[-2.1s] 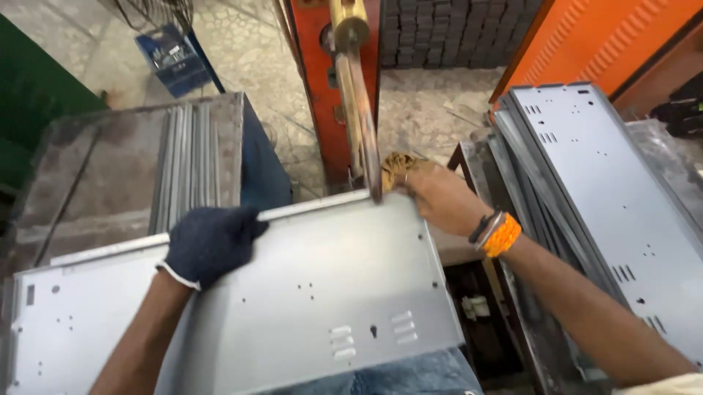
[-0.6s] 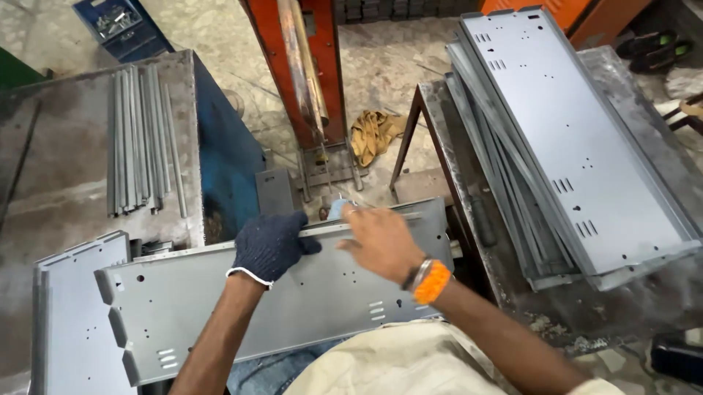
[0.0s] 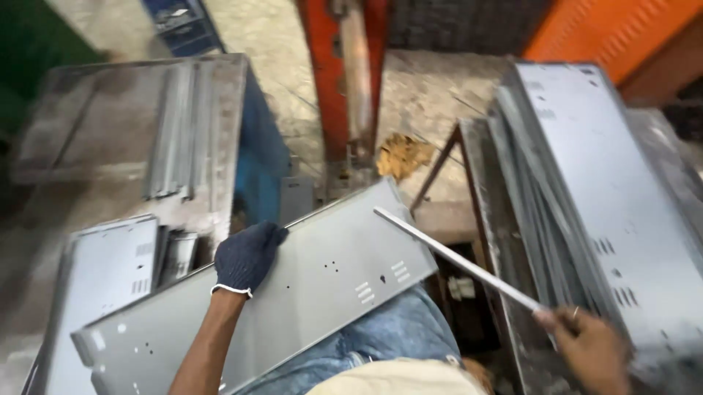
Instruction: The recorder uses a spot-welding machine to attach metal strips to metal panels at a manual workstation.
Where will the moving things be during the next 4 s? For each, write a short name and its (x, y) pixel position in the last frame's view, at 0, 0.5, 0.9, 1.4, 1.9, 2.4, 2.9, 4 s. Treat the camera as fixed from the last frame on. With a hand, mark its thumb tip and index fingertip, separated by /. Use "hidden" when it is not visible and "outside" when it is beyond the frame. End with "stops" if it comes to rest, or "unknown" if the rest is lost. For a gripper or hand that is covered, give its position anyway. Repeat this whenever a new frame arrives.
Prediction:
grey vented metal panel: (258, 302) (75, 366) (38, 340) (96, 270) stops
grey vented metal panel: (610, 208) (610, 208) (610, 208) (610, 208) (610, 208) (626, 193) (548, 191) (365, 150)
long square metal bar: (489, 280) (335, 250) (314, 259) (370, 253) (562, 244) (606, 224) (675, 196) (507, 146)
left hand: (280, 232)/(273, 233) (71, 302)/(74, 302) (149, 300)/(124, 298) (228, 256)/(220, 255) (519, 213)/(522, 208) (551, 213)/(560, 230) (499, 218)/(499, 201) (316, 201)/(337, 187)
right hand: (538, 312)/(545, 318) (369, 264)/(379, 266) (342, 267)/(351, 268) (392, 269)/(407, 271) (555, 256)/(566, 259) (582, 217)/(593, 213) (654, 205)/(645, 210) (493, 151)/(509, 141)

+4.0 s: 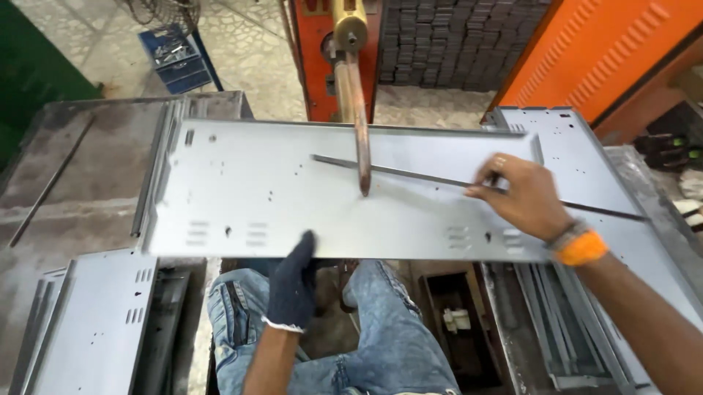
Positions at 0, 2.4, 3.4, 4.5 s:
grey vented metal panel: (346, 192) (351, 214) (359, 208) (361, 208)
long square metal bar: (478, 188) (359, 135) (360, 136) (352, 136)
thin metal strip: hidden (219, 212) (357, 142) (349, 142)
left hand: (298, 243)/(320, 228) outside/(20, 254) (197, 162)/(200, 151) (211, 160)/(208, 147)
right hand: (465, 193)/(480, 183) (373, 128)/(376, 127) (381, 140)/(382, 134) (359, 146)/(381, 140)

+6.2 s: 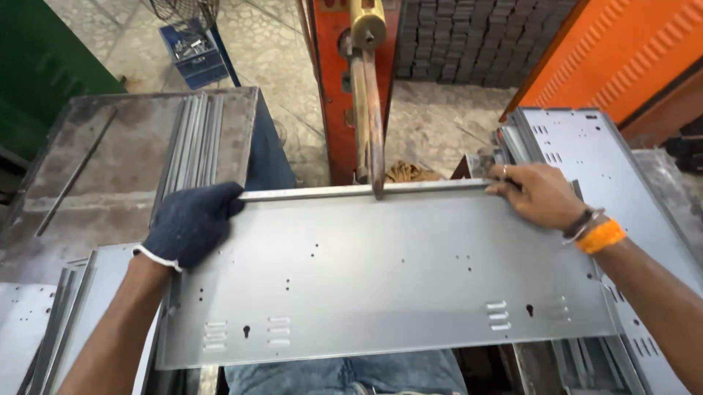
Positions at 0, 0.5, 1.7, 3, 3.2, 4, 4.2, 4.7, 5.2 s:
grey vented metal panel: (384, 272) (393, 291) (511, 283) (314, 285) (304, 282) (268, 293) (251, 295) (239, 298) (312, 340)
long square metal bar: (379, 189) (388, 208) (494, 199) (319, 202) (303, 202) (266, 214) (246, 212) (237, 219) (328, 271)
thin metal strip: (379, 195) (388, 213) (494, 204) (318, 207) (303, 208) (266, 219) (246, 218) (236, 224) hidden
left hand: (231, 209)/(239, 195) (239, 224)/(242, 218) (350, 185)/(328, 140) (345, 209)/(330, 207) (342, 206)/(322, 209) (302, 217)/(288, 220) (285, 215)/(264, 220) (271, 224)/(254, 225) (355, 278)/(337, 275)
right hand: (494, 188)/(491, 176) (499, 211)/(499, 201) (582, 200)/(620, 202) (404, 203)/(443, 205) (405, 200)/(427, 197) (410, 201)/(421, 191) (415, 198)/(420, 194) (417, 207)/(404, 198) (412, 296)/(408, 265)

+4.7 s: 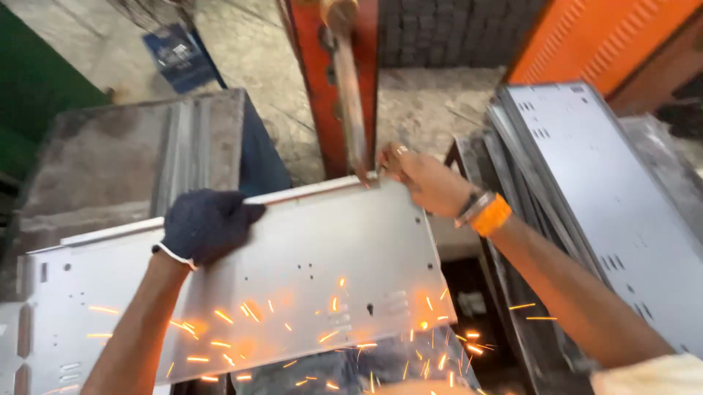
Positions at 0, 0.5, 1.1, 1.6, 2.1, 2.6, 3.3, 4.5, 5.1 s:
grey vented metal panel: (236, 287) (328, 337) (312, 346) (160, 374) outside outside outside hidden hidden
long square metal bar: (225, 208) (325, 253) (380, 257) (398, 273) (370, 285) (354, 301) (358, 299) (605, 207) (650, 208)
left hand: (261, 211)/(245, 213) (353, 258)/(334, 257) (340, 279)/(335, 258) (163, 298)/(167, 293) (48, 394)/outside (59, 376)/(59, 378) (161, 308)/(154, 304) (508, 247)/(509, 259) (560, 289)/(588, 245)
right hand: (410, 182)/(395, 173) (410, 271)/(404, 241) (407, 266)/(409, 240) (441, 303)/(444, 299) (401, 304)/(406, 300) (382, 317)/(386, 313) (389, 314)/(394, 312) (580, 219)/(590, 227) (642, 199)/(651, 198)

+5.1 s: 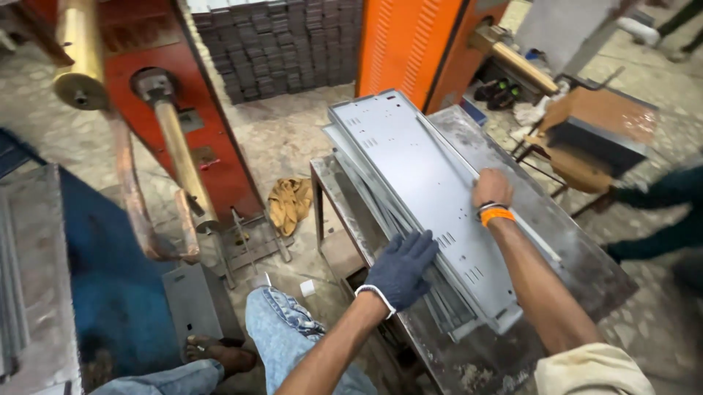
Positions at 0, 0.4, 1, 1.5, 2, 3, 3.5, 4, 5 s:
grey vented metal panel: (434, 197) (446, 201) (448, 194) (382, 242) (366, 229) (276, 256) (279, 321) (144, 319) (180, 301)
long square metal bar: (483, 187) (504, 173) (474, 128) (395, 176) (433, 187) (353, 186) (378, 216) (400, 242) (385, 223)
left hand: (427, 289)/(433, 243) (420, 289)/(425, 248) (424, 261)/(413, 235) (342, 238)/(350, 230) (341, 245)/(341, 223) (300, 295)/(283, 222) outside/(298, 363) (183, 364)/(193, 325) (79, 378)/(62, 360)
right hand: (476, 182)/(482, 178) (484, 171)/(493, 169) (469, 132)/(466, 112) (390, 186)/(400, 194) (433, 186)/(443, 194) (340, 189)/(330, 188) (338, 205)/(326, 214) (401, 230)/(382, 244) (367, 222)/(376, 204)

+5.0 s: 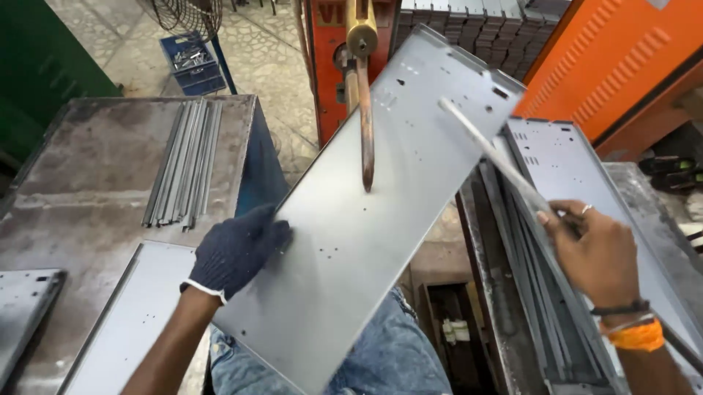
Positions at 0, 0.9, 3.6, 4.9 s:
grey vented metal panel: (368, 208) (372, 190) (356, 207) (368, 205)
long square metal bar: (560, 225) (417, 158) (375, 138) (373, 133)
thin metal strip: hidden hidden (222, 214) (366, 140)
left hand: (284, 229)/(271, 213) (322, 220)/(334, 212) (78, 251)/(87, 239) (221, 153)/(223, 147)
right hand: (543, 216)/(555, 205) (406, 164)/(411, 157) (380, 136)/(385, 133) (387, 140)/(385, 135)

